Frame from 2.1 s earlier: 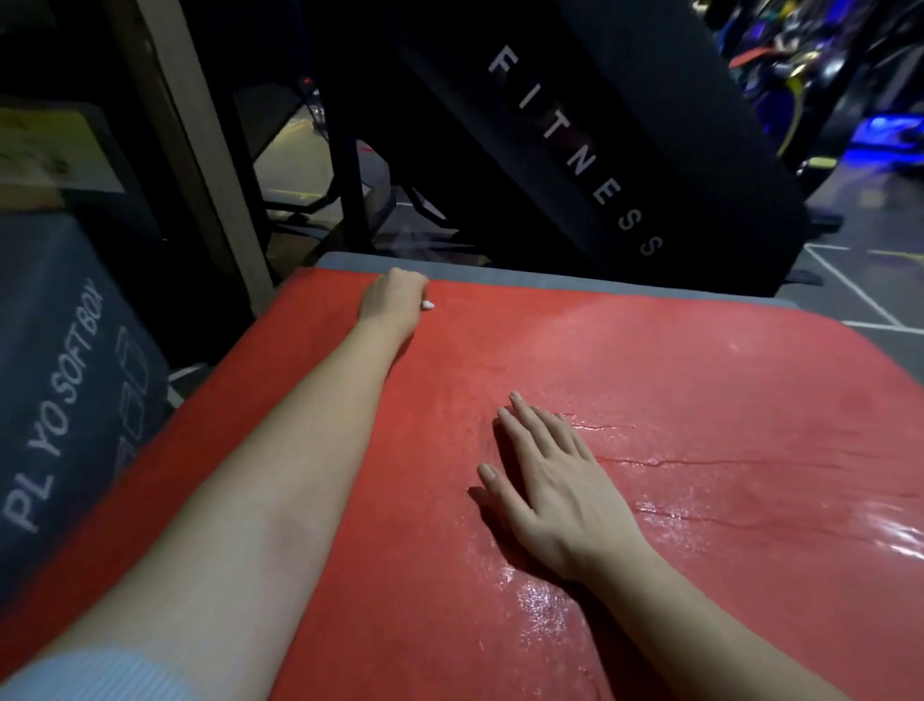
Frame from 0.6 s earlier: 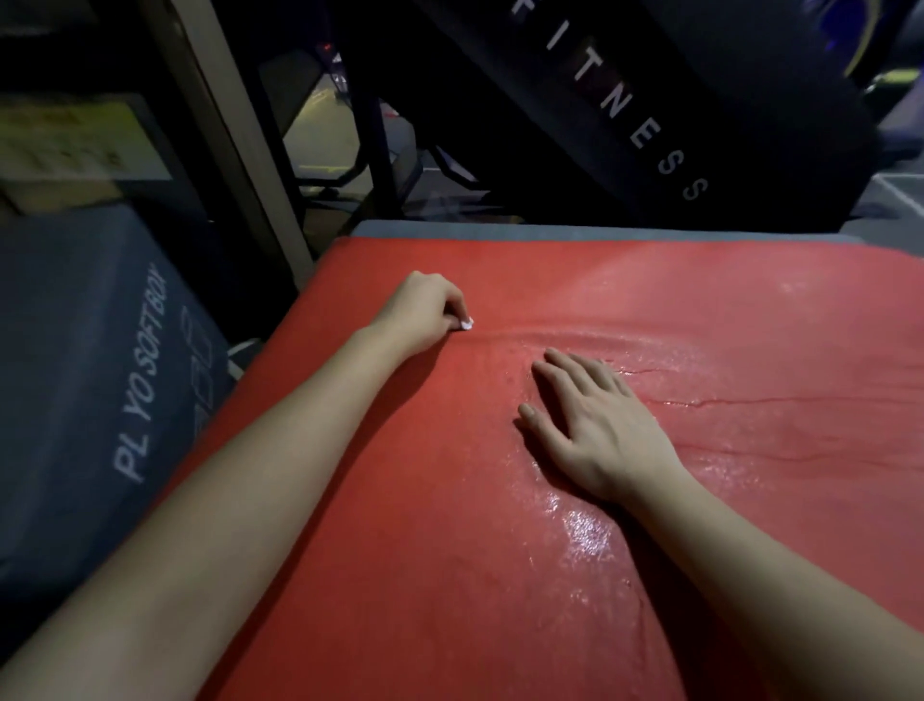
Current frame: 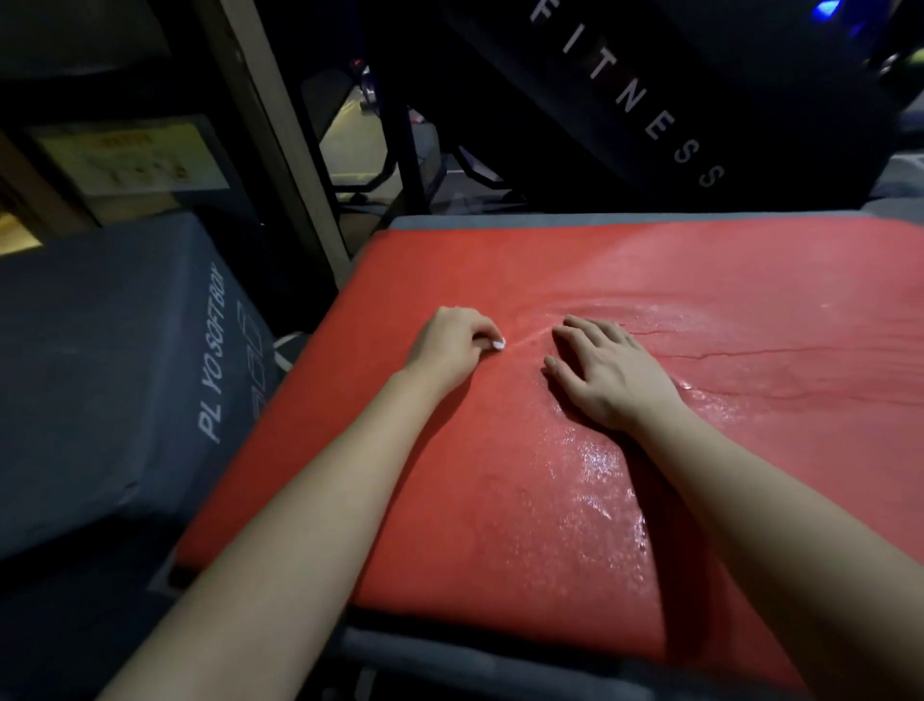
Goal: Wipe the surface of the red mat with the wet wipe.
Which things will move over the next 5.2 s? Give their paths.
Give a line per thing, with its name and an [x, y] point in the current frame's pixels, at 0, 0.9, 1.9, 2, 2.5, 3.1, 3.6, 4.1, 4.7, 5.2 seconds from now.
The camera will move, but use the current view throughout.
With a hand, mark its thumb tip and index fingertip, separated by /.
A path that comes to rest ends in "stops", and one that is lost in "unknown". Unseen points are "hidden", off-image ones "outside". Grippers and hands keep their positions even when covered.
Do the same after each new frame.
small crumpled white wet wipe: [498, 344] [482, 398] [448, 584] [461, 549] [466, 610] [506, 500] [515, 407] [522, 347] [525, 310] [525, 290]
left hand: [488, 348]/[497, 343] [479, 400]/[483, 396] [434, 589]/[443, 586] [455, 551]/[461, 548] [449, 606]/[462, 606] [493, 504]/[496, 504] [508, 406]/[512, 407] [518, 339]/[521, 343] [517, 308]/[526, 310] [524, 284]/[521, 285]
right hand: [551, 358]/[560, 330] [599, 450]/[616, 406] [614, 458]/[626, 414] [617, 459]/[626, 415] [619, 465]/[627, 419] [618, 458]/[622, 404] [614, 455]/[619, 403] [616, 366]/[621, 331] [630, 351]/[623, 315] [632, 350]/[623, 318]

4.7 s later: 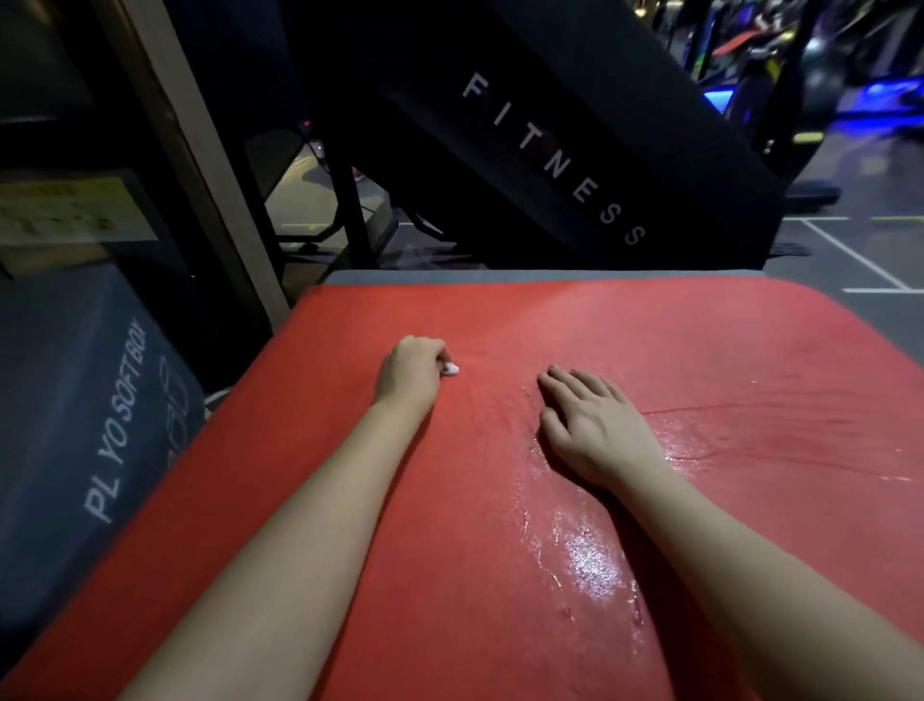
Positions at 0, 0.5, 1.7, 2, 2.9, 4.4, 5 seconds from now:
small crumpled white wet wipe: [450, 369] [451, 348] [455, 286] [468, 296] [482, 314] [469, 408] [469, 466]
left hand: [442, 367]/[452, 369] [449, 342]/[448, 343] [457, 287]/[453, 285] [473, 296]/[466, 289] [476, 315]/[480, 315] [466, 404]/[466, 403] [459, 459]/[463, 458]
right hand: [549, 411]/[543, 373] [549, 411]/[544, 376] [549, 408]/[541, 367] [549, 408]/[540, 365] [545, 407]/[543, 368] [565, 504]/[574, 444] [564, 509]/[572, 450]

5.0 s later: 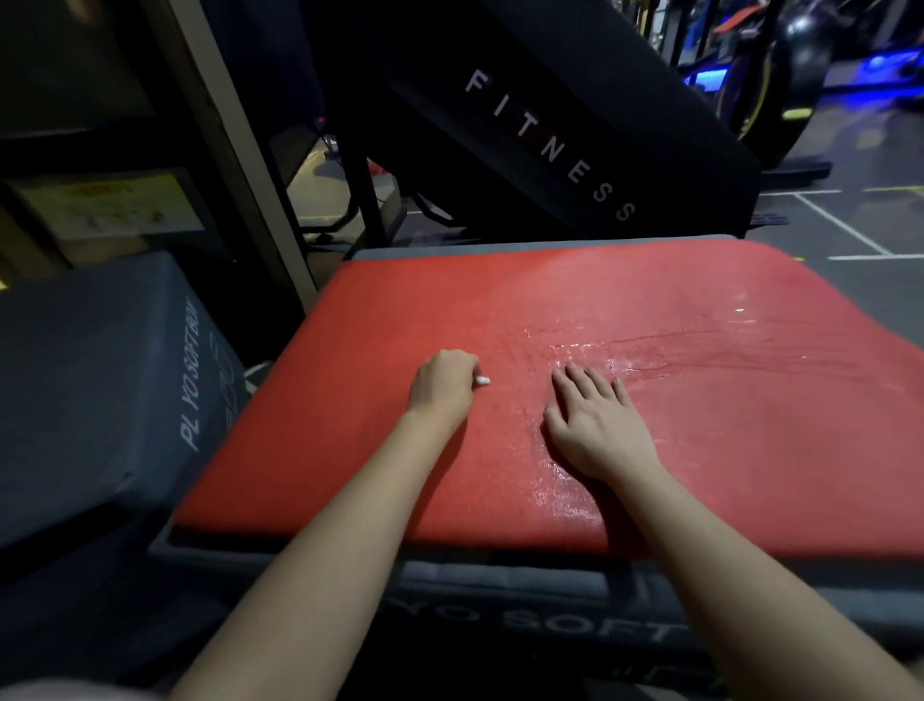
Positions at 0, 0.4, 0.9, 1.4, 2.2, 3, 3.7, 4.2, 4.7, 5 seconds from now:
small crumpled white wet wipe: [482, 382] [470, 400] [461, 447] [450, 521] [483, 478] [495, 396] [499, 366] [502, 307] [510, 281] [508, 295]
left hand: [475, 375]/[477, 376] [466, 396]/[470, 398] [455, 442]/[460, 441] [428, 522]/[446, 521] [476, 475]/[478, 475] [495, 389]/[493, 389] [497, 357]/[495, 357] [498, 305]/[500, 305] [506, 280]/[505, 279] [501, 289]/[502, 289]
right hand: [553, 402]/[560, 365] [557, 405]/[561, 375] [560, 405]/[561, 378] [563, 407]/[562, 386] [566, 408]/[566, 401] [563, 408]/[564, 388] [566, 362]/[573, 362] [563, 354]/[561, 324] [557, 354]/[559, 322] [556, 350]/[559, 316]

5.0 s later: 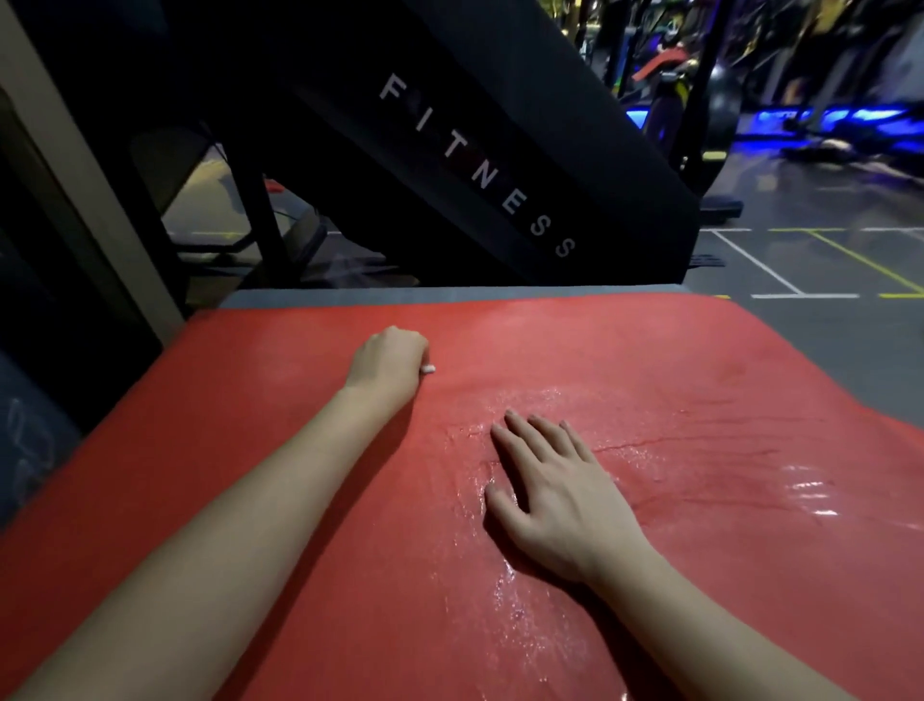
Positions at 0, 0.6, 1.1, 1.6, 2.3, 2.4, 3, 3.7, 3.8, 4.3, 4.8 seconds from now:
small crumpled white wet wipe: [427, 369] [431, 324] [425, 302] [448, 311] [449, 348] [450, 347] [447, 414] [456, 504] [451, 512] [416, 519] [407, 529]
left hand: [417, 362]/[420, 359] [428, 325]/[428, 322] [421, 303]/[416, 297] [446, 313]/[450, 309] [439, 347]/[446, 346] [444, 347]/[446, 345] [444, 410]/[443, 407] [444, 502]/[455, 495] [427, 508]/[448, 477] [296, 552]/[289, 499] [291, 552]/[285, 497]
right hand: [492, 480]/[495, 417] [487, 482]/[495, 418] [483, 479]/[493, 419] [486, 476]/[494, 419] [491, 475]/[497, 424] [494, 474]/[498, 425] [511, 479]/[515, 455] [542, 597]/[543, 510] [543, 593]/[545, 511] [425, 527]/[434, 499] [418, 532]/[421, 512]

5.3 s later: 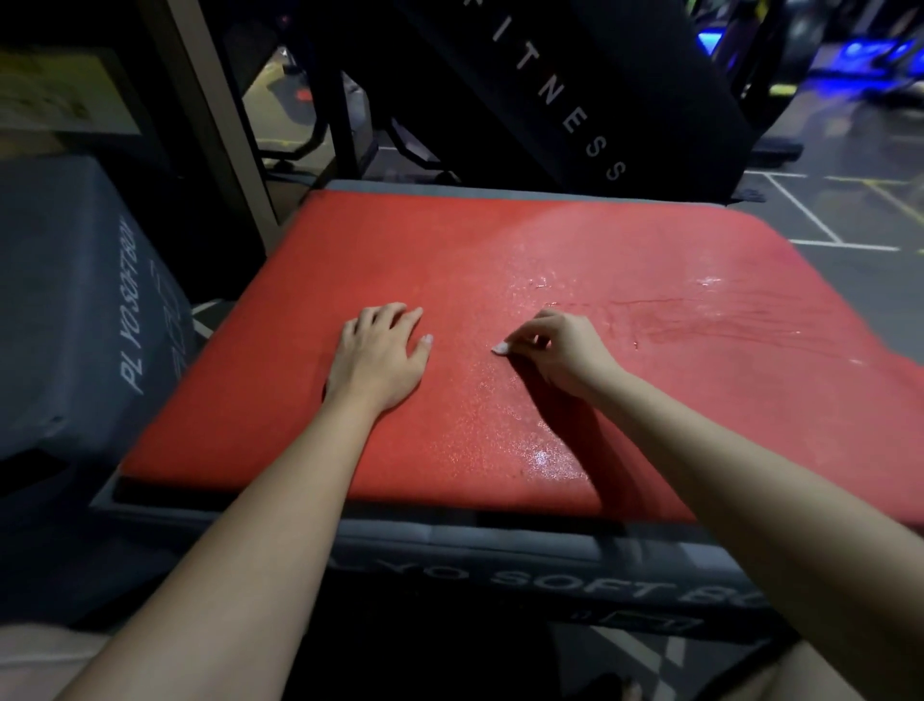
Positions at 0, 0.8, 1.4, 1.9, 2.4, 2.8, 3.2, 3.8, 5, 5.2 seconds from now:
small crumpled white wet wipe: [501, 348] [524, 516] [535, 459] [509, 385] [509, 315] [509, 315] [508, 311] [511, 233] [523, 208] [527, 232]
left hand: [425, 334]/[415, 309] [424, 338]/[407, 311] [423, 338]/[408, 316] [427, 337]/[418, 299] [430, 336]/[422, 300] [465, 275]/[452, 271] [483, 258]/[467, 237] stops
right hand: [501, 350]/[509, 343] [537, 510]/[535, 502] [538, 465]/[542, 456] [507, 389]/[519, 382] [511, 318]/[517, 316] [518, 317]/[518, 315] [516, 313]/[515, 311] [516, 233]/[516, 231] [521, 208]/[532, 206] [527, 232]/[536, 234]

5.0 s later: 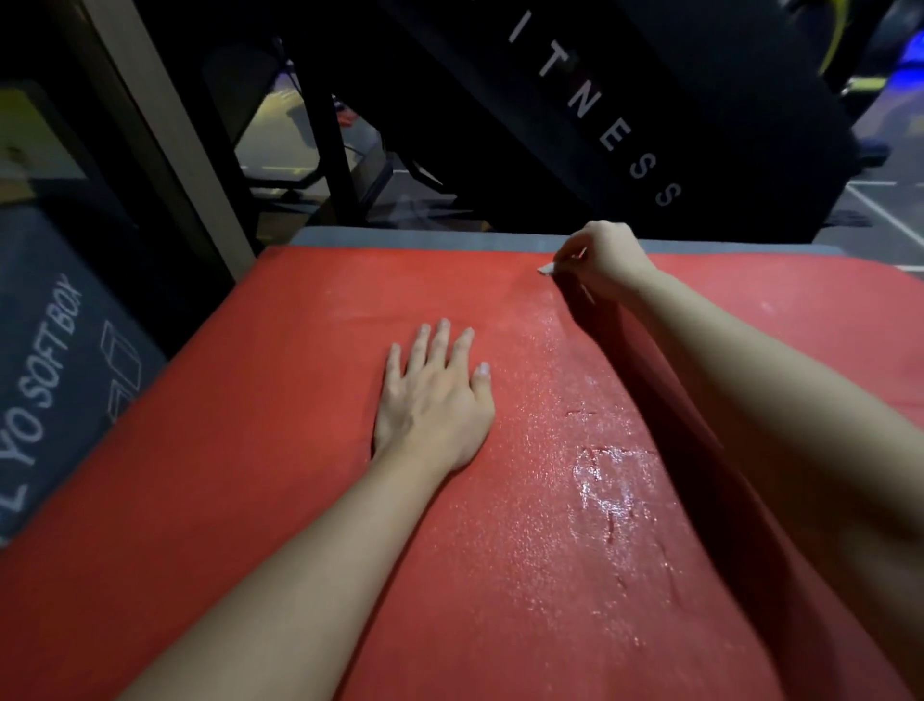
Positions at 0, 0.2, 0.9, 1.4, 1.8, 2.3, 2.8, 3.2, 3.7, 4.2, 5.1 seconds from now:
small crumpled white wet wipe: [547, 269] [552, 313] [555, 391] [585, 459] [615, 665] outside outside outside [642, 612] [624, 489] [569, 346]
left hand: [479, 360]/[464, 318] [479, 360]/[463, 320] [476, 361]/[460, 321] [478, 363]/[460, 324] [497, 468]/[486, 402] [487, 566]/[464, 492] [481, 568]/[461, 491] [483, 568]/[462, 491] [484, 560]/[470, 479] [504, 411]/[479, 367] [507, 407]/[484, 349]
right hand: [544, 271]/[560, 265] [553, 315]/[566, 313] [572, 385]/[571, 381] [590, 465]/[599, 452] [617, 686]/[634, 639] outside outside outside [646, 633]/[667, 600] [632, 494]/[644, 478] [581, 349]/[585, 347]

